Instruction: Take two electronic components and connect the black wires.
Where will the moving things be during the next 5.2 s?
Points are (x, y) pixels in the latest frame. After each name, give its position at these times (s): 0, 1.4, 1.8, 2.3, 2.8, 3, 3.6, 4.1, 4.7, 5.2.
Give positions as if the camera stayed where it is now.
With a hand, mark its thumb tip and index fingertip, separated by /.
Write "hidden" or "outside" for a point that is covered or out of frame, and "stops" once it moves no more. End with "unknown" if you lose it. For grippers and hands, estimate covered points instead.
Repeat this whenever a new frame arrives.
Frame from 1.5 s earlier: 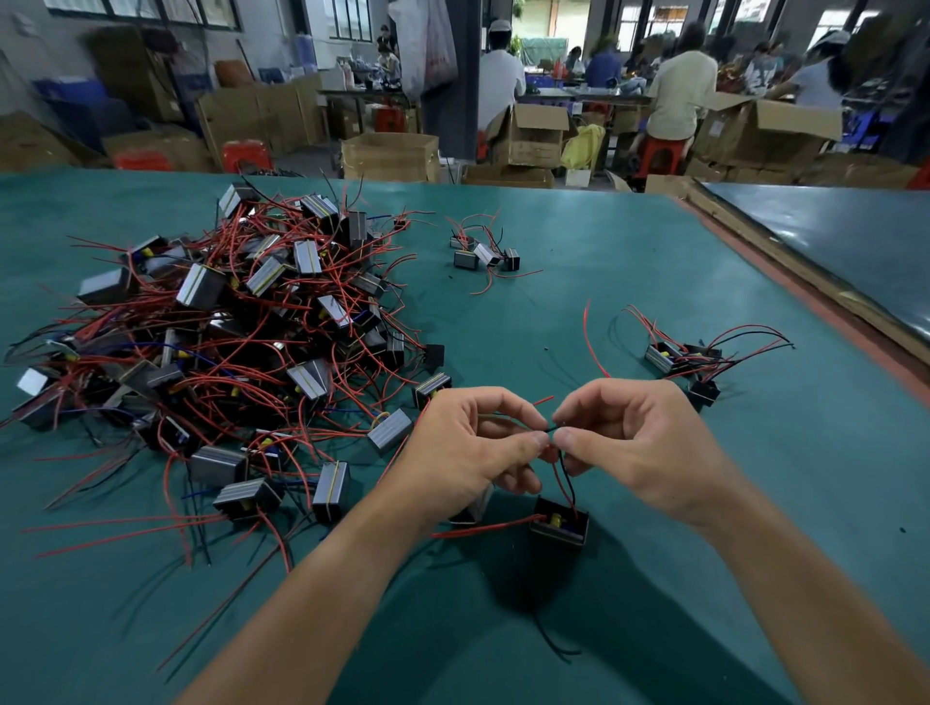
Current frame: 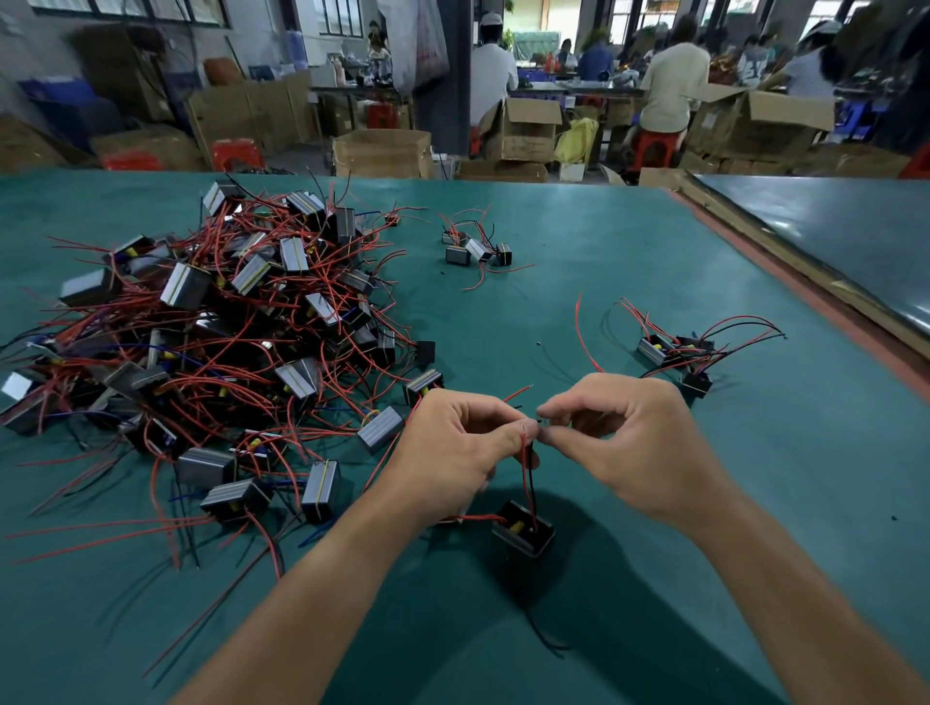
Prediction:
open black component with red and black wires: (523, 531) (523, 516) (524, 516) (520, 519) (519, 532) (521, 532) (520, 531) (513, 550) stops
left hand: (528, 422)/(535, 439) (538, 430)/(547, 442) (539, 429)/(543, 433) (535, 427)/(536, 436) (537, 432)/(543, 444) (536, 444)/(535, 447) (528, 438)/(530, 445) (536, 449)/(535, 459) (532, 444)/(537, 451) (529, 444)/(536, 456)
right hand: (534, 431)/(539, 426) (546, 420)/(548, 427) (547, 422)/(555, 434) (541, 423)/(538, 422) (539, 431)/(532, 430) (539, 431)/(536, 432) (538, 431)/(544, 439) (534, 444)/(546, 454) (532, 426)/(544, 458) (539, 433)/(544, 450)

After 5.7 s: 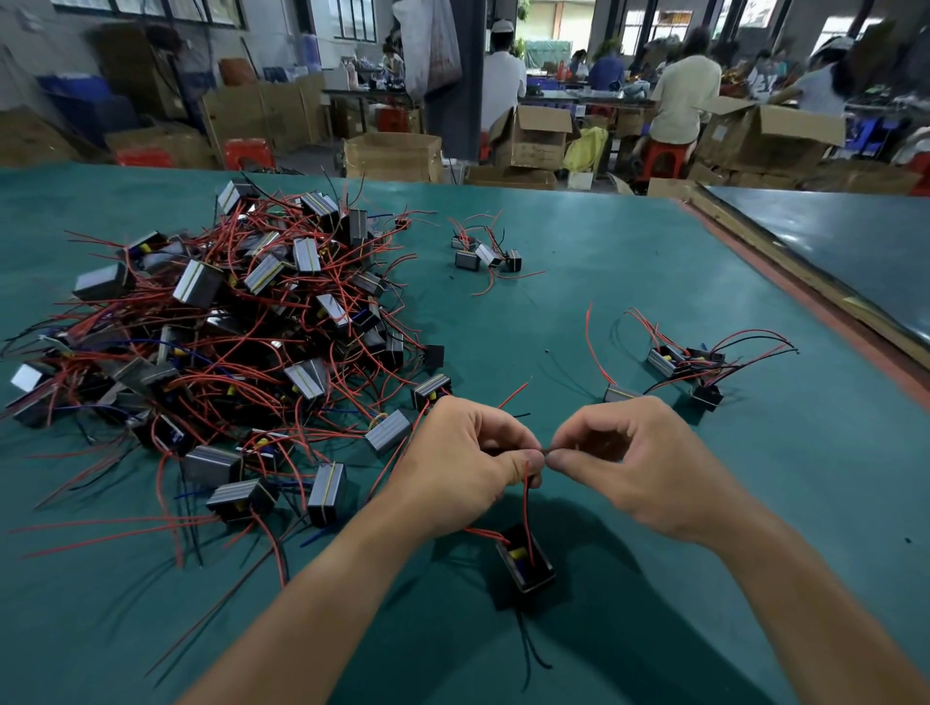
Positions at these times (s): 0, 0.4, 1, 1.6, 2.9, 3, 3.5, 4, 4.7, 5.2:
open black component with red and black wires: (526, 560) (528, 552) (530, 554) (532, 558) (546, 518) (544, 516) (543, 515) (544, 516) (543, 518) (536, 520)
gray metal component with wires: hidden hidden hidden hidden (463, 511) (456, 521) (460, 529) (461, 538) (460, 541) (454, 542)
left hand: (540, 455)/(544, 465) (537, 451)/(546, 461) (547, 458)/(553, 465) (554, 462)/(557, 463) (504, 400)/(504, 389) (502, 403)/(494, 373) (533, 428)/(527, 425) (538, 432)/(548, 424) (560, 458)/(554, 455) (551, 447)/(557, 451)
right hand: (542, 456)/(553, 469) (544, 446)/(559, 453) (546, 461)/(560, 481) (546, 466)/(570, 484) (551, 441)/(559, 440) (558, 431)/(562, 435) (546, 429)/(549, 423) (542, 437)/(547, 428) (545, 439)/(545, 429) (553, 436)/(549, 430)

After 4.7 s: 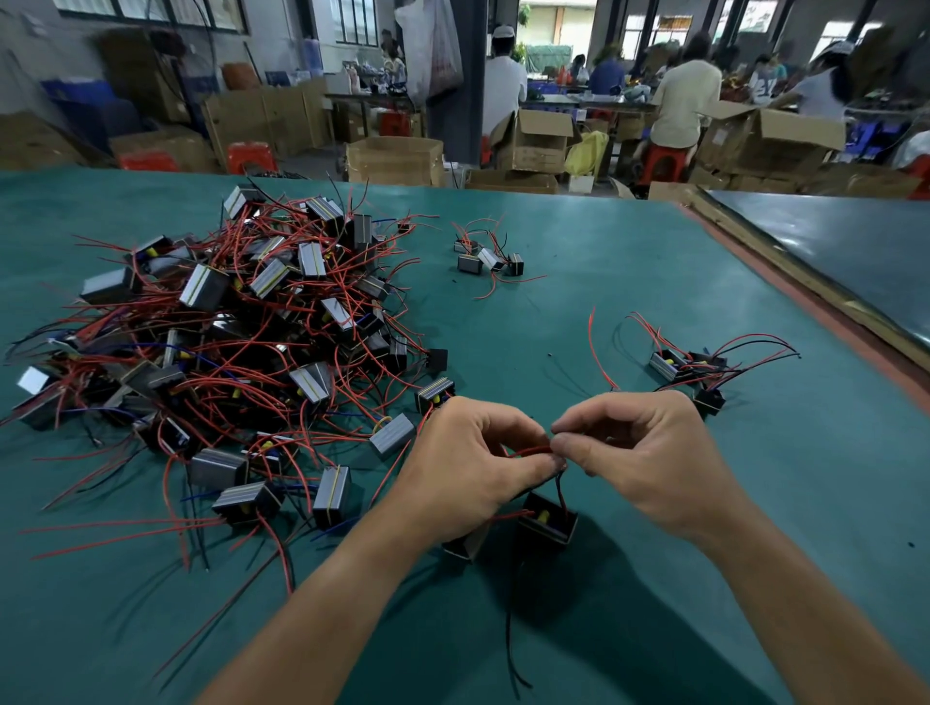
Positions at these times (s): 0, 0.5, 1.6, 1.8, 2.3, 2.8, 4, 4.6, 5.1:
open black component with red and black wires: (548, 520) (540, 522) (534, 546) (525, 554) (521, 556) (528, 536) (513, 557) (514, 562) (516, 544)
left hand: (565, 461)/(559, 458) (555, 450)/(562, 455) (552, 453)/(552, 469) (553, 459)/(549, 476) (549, 462)/(558, 474) (547, 451)/(554, 456) (549, 465)/(554, 475) (562, 486)/(570, 491) (546, 452)/(546, 463)
right hand: (549, 442)/(550, 432) (558, 440)/(554, 433) (562, 449)/(546, 437) (556, 453)/(553, 449) (556, 460)/(552, 456) (559, 442)/(556, 440) (559, 471)/(555, 466) (562, 477)/(583, 494) (551, 451)/(551, 453)

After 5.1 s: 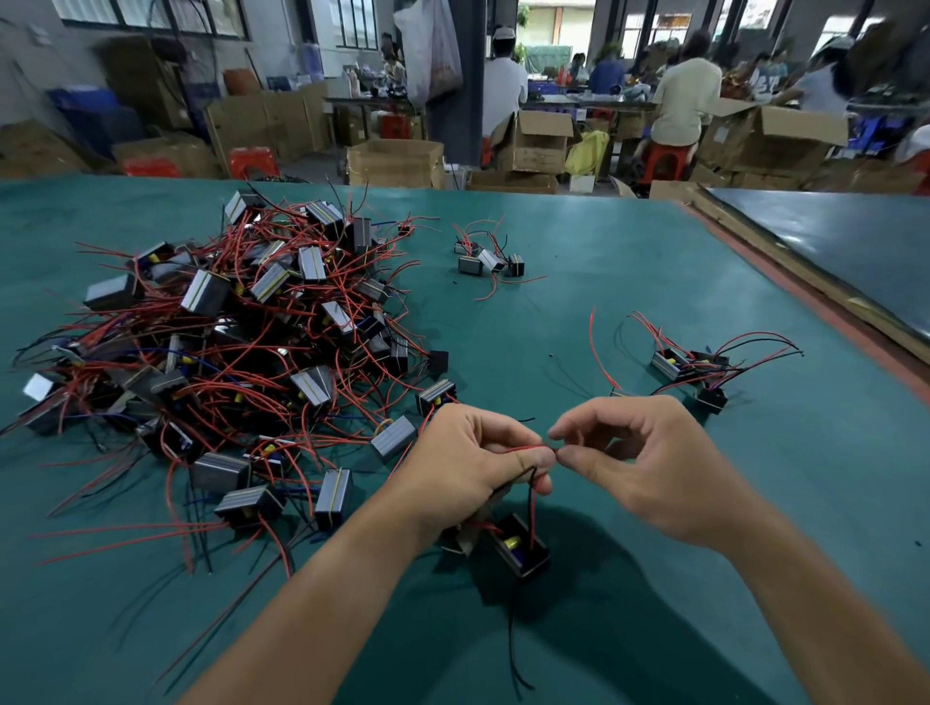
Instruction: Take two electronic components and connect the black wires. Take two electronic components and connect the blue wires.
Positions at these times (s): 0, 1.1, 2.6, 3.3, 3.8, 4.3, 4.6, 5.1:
open black component with red and black wires: (519, 545) (512, 552) (685, 420) stops
gray metal component with wires: (459, 539) (460, 542) (623, 387) stops
gray metal component with red, black and blue wires: (394, 436) (394, 436) hidden (478, 440) (487, 466) (477, 486) (476, 484) (491, 485)
open black component with long red wires: (436, 395) (436, 395) (440, 391) (509, 421) (541, 487) stops
left hand: (548, 453)/(548, 463) (552, 464)/(552, 472) (447, 411)/(431, 373) (484, 432)/(488, 399) (512, 416)/(513, 403) (489, 419)/(473, 396) (493, 420)/(485, 398) (486, 413)/(503, 426)
right hand: (553, 451)/(553, 453) (556, 476)/(562, 471) (725, 353)/(740, 335) (608, 431)/(599, 404) (585, 422)/(594, 372) (567, 436)/(560, 429) (562, 431)/(559, 406) (583, 434)/(563, 440)

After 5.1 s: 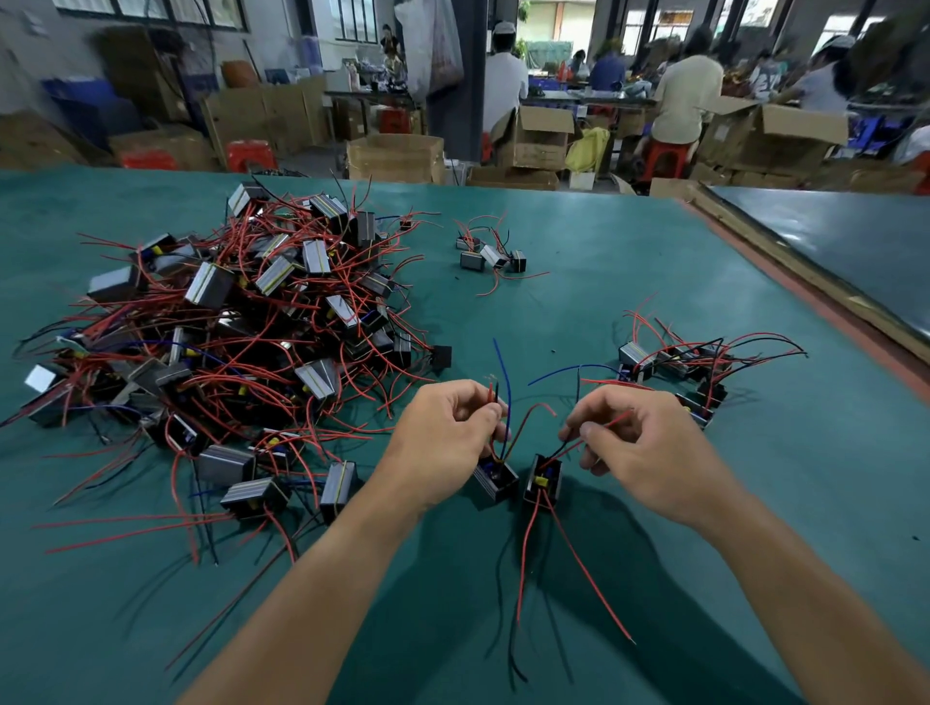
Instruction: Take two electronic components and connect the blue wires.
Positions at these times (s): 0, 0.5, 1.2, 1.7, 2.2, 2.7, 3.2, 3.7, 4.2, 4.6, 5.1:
gray metal component with red, black and blue wires: (496, 477) (497, 489) (496, 487) (489, 485) (495, 466) (506, 461) (516, 453) (527, 467) (519, 443) (523, 429) (536, 417)
open black component with long red wires: (543, 478) (545, 479) (537, 487) (537, 487) (538, 478) (537, 494) (535, 496) (537, 498) hidden hidden hidden
left hand: (490, 406)/(507, 419) (523, 452)/(501, 432) (507, 443)/(490, 466) (498, 437)/(481, 463) (493, 440)/(483, 452) (494, 428)/(497, 435) (503, 424)/(501, 432) (527, 436)/(522, 437) (502, 420)/(500, 427) (494, 407)/(495, 413) (506, 399)/(509, 401)
right hand: (586, 428)/(567, 433) (577, 425)/(569, 417) (553, 447)/(540, 426) (515, 535)/(488, 493) (539, 469)/(523, 454) (514, 462)/(504, 431) (524, 481)/(505, 430) (530, 485)/(530, 461) (544, 458)/(534, 457) (557, 443)/(547, 453) (576, 440)/(554, 454)

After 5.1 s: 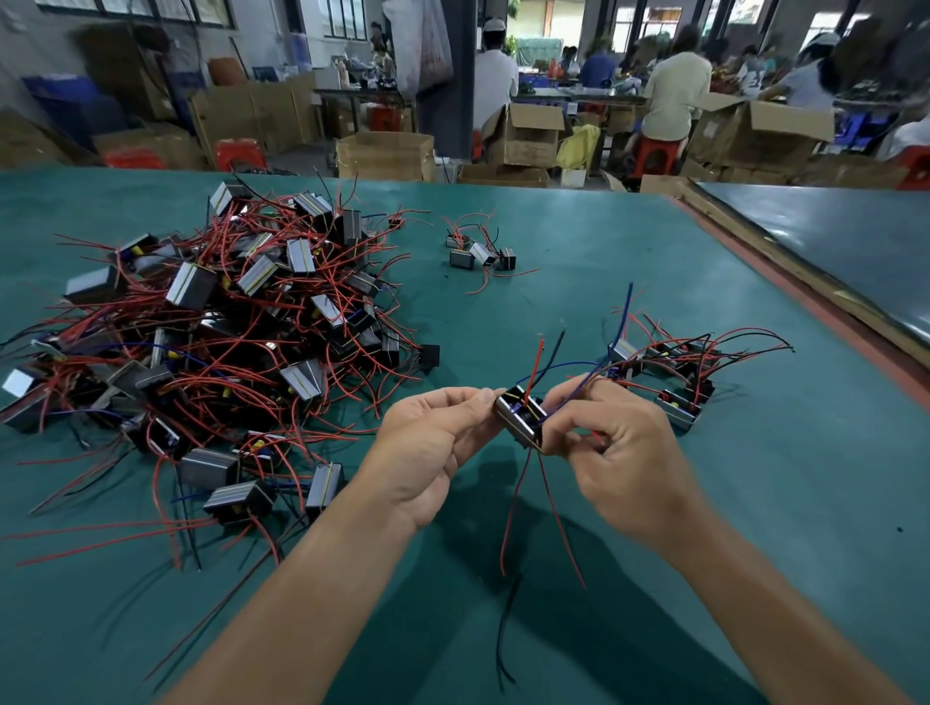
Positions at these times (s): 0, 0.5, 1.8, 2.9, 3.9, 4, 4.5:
gray metal component with red, black and blue wires: (522, 416) (514, 426) (551, 452) (565, 472) (569, 456) (563, 451) (564, 473)
open black component with long red wires: hidden (528, 472) hidden (541, 499) (545, 504) stops
left hand: (493, 398)/(496, 400) (526, 410)/(504, 399) (541, 442)/(541, 423) (556, 474)/(547, 453) (556, 462)/(515, 443) (552, 453)/(513, 440) (563, 489)/(513, 443)
right hand: (565, 438)/(542, 452) (555, 457)/(539, 456) (537, 420)/(537, 426) (538, 441)/(536, 434) (558, 425)/(573, 450) (555, 421)/(575, 451) (541, 417)/(568, 440)

